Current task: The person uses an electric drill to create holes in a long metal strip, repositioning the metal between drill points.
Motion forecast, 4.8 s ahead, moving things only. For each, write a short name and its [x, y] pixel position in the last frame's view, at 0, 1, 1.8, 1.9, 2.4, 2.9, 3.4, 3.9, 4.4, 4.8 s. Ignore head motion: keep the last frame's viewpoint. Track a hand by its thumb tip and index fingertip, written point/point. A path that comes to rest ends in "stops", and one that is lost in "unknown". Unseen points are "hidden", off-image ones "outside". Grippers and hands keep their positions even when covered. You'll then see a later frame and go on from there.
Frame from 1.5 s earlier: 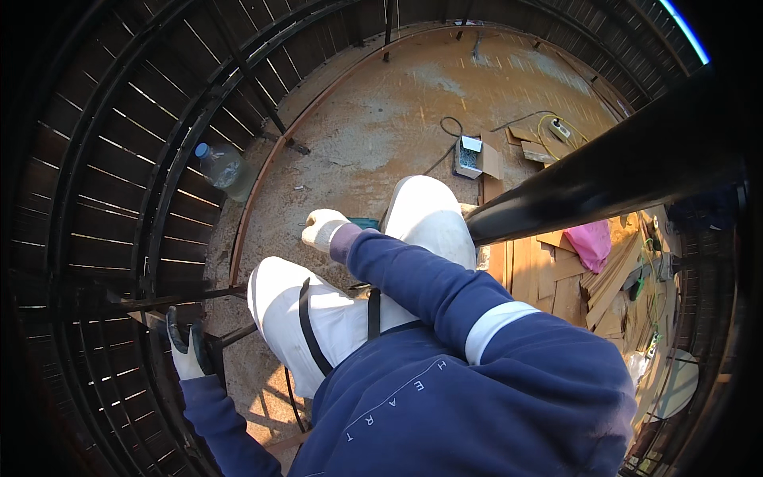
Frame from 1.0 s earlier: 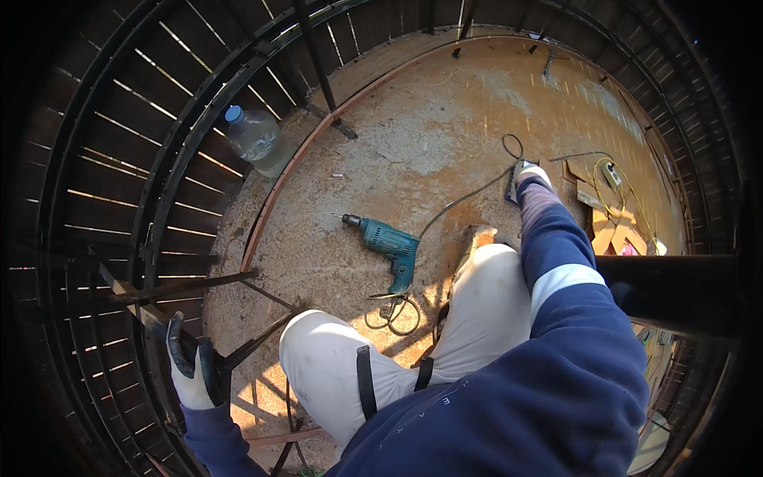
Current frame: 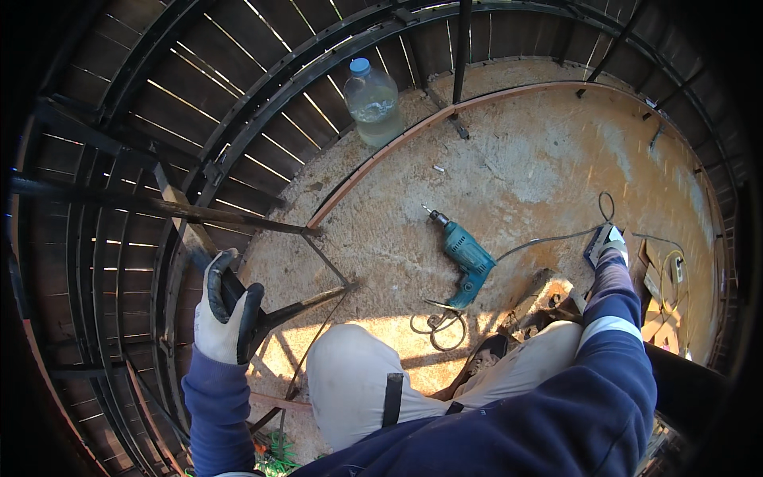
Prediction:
teal corded electric drill: [467, 252] [467, 252] [467, 252] [467, 252] [467, 252] [434, 271] [397, 250] [416, 283] [428, 272] [427, 274]
left hand: [249, 291]/[229, 257] [376, 253]/[374, 221] [379, 245]/[380, 237] [375, 250]/[377, 238] [427, 258]/[423, 251] [410, 225]/[409, 223] [365, 197]/[376, 192] [344, 182]/[357, 174] [338, 174]/[350, 163] [341, 173]/[354, 164]
right hand: [607, 241]/[608, 243] [430, 244]/[379, 169] [590, 210]/[590, 207] [598, 221]/[597, 220] [487, 237]/[490, 216] [436, 280]/[451, 266] [410, 287]/[429, 229] [431, 316]/[440, 265] [437, 310]/[441, 267] [430, 311]/[445, 256]

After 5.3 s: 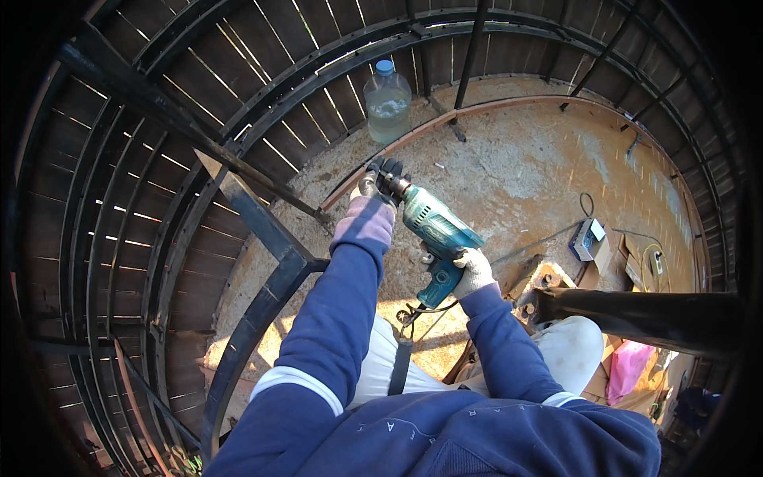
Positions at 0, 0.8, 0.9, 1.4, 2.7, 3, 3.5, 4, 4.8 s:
teal corded electric drill: [439, 230] [402, 227] [402, 228] [404, 230] [404, 225] [407, 225] [404, 219] [400, 218] [398, 221]
left hand: [372, 164]/[379, 157] [360, 179]/[362, 180] [357, 181]/[360, 181] [354, 182]/[361, 182] [392, 196]/[385, 217] [412, 229]/[390, 202] [311, 272]/[304, 229] [307, 277]/[299, 239] [310, 281]/[299, 246]
right hand: [456, 261]/[442, 229] [407, 251]/[405, 237] [407, 252]/[404, 238] [407, 255]/[404, 243] [403, 254]/[403, 243] [405, 257]/[404, 246] [408, 254]/[404, 241] [407, 256]/[412, 239] [405, 258]/[410, 243]

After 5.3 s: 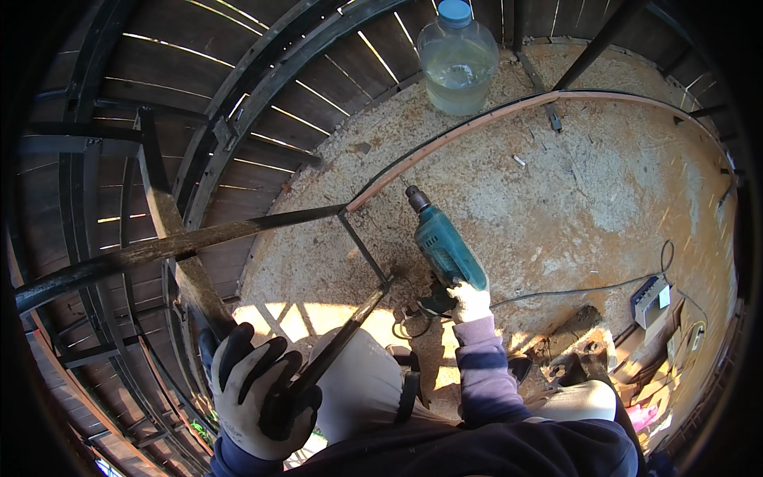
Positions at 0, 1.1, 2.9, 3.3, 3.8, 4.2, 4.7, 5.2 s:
teal corded electric drill: [446, 248] [447, 251] [450, 255] [460, 253] [453, 255] stops
left hand: [305, 387]/[284, 365] [305, 395]/[292, 359] [307, 400]/[294, 366] [310, 399]/[297, 363] [306, 398]/[296, 363] [300, 405]/[293, 378] stops
right hand: [450, 282]/[455, 252] [465, 283]/[443, 256] [469, 293]/[448, 269] [477, 288]/[460, 263] [471, 287]/[452, 270] [477, 296]/[451, 272] [478, 296]/[452, 268] [477, 289]/[449, 266]

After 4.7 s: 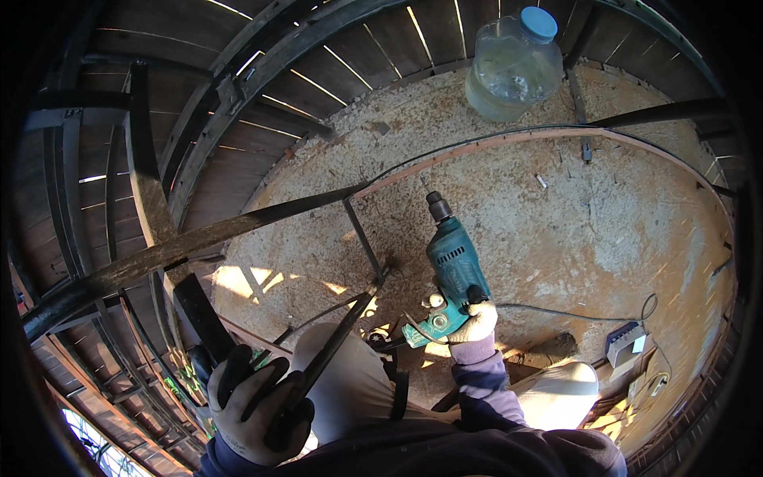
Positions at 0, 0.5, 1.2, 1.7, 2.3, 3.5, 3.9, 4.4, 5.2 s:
teal corded electric drill: [455, 264] [454, 264] [457, 261] [455, 258] [458, 257] [442, 256] [442, 259] stops
left hand: [289, 411]/[285, 388] [289, 412]/[288, 386] [292, 410]/[289, 388] [296, 405]/[292, 386] [299, 403]/[298, 379] [282, 403]/[273, 377] [285, 409]/[273, 380] [290, 398]/[283, 379] [286, 404]/[282, 391]
right hand: [472, 311]/[450, 274] [472, 304]/[448, 271] [475, 291]/[448, 265] [475, 282]/[445, 260] [479, 275]/[448, 262] [455, 288]/[440, 263] [457, 283]/[445, 265] [456, 294]/[442, 272] [464, 291]/[447, 267]

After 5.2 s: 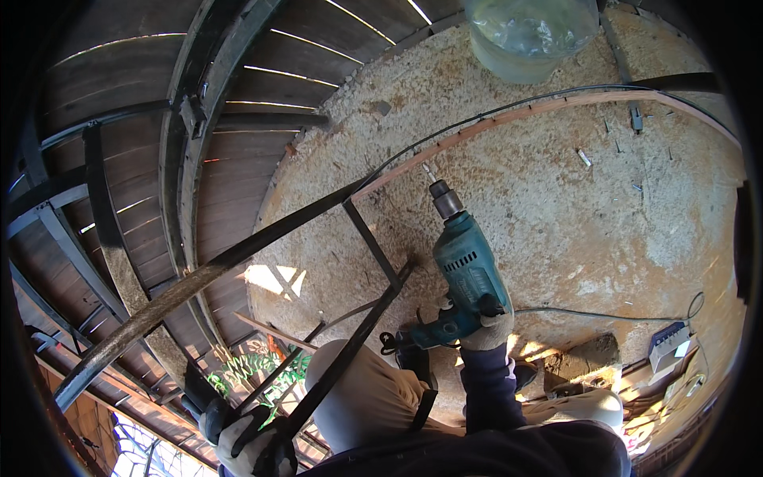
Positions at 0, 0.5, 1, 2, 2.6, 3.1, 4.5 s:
teal corded electric drill: [467, 266] [469, 258] [476, 255] [475, 268] [480, 238] [467, 239] [463, 256]
left hand: [280, 436]/[272, 428] [278, 436]/[270, 420] [285, 434]/[274, 419] [452, 246]/[427, 206] [420, 146]/[397, 131] [413, 152]/[390, 142] [407, 162]/[392, 155]
right hand: [489, 302]/[474, 265] [485, 298]/[471, 267] [494, 291]/[468, 261] [494, 272]/[492, 247] [490, 276]/[485, 241] [470, 288]/[467, 251] [477, 314]/[470, 266]

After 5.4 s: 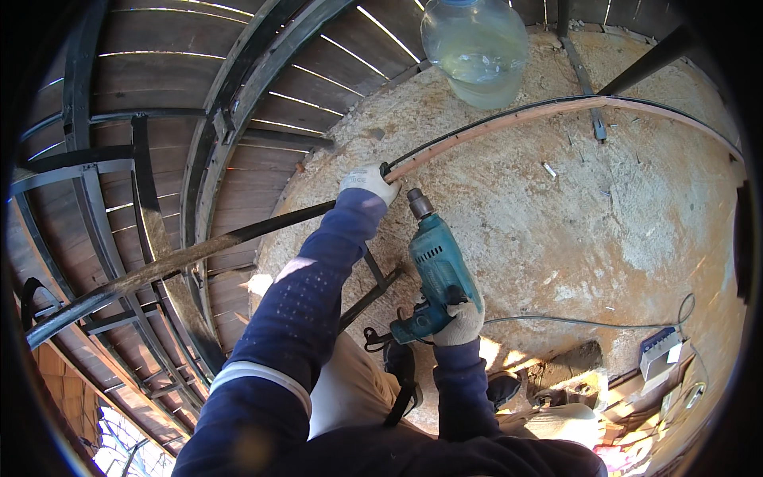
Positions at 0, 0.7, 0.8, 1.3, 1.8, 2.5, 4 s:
teal corded electric drill: [440, 262] [439, 259] [436, 260] [436, 264] [436, 264] [437, 263] [468, 247]
left hand: [396, 180]/[384, 176] [372, 151]/[368, 155] [368, 153]/[363, 155] [371, 151]/[365, 156] [372, 154]/[364, 158] [372, 153]/[359, 158] [384, 149]/[376, 150]
right hand: [449, 307]/[449, 270] [446, 300]/[451, 272] [445, 307]/[442, 272] [447, 300]/[451, 265] [446, 297]/[449, 266] [450, 302]/[449, 266] [485, 279]/[469, 252]

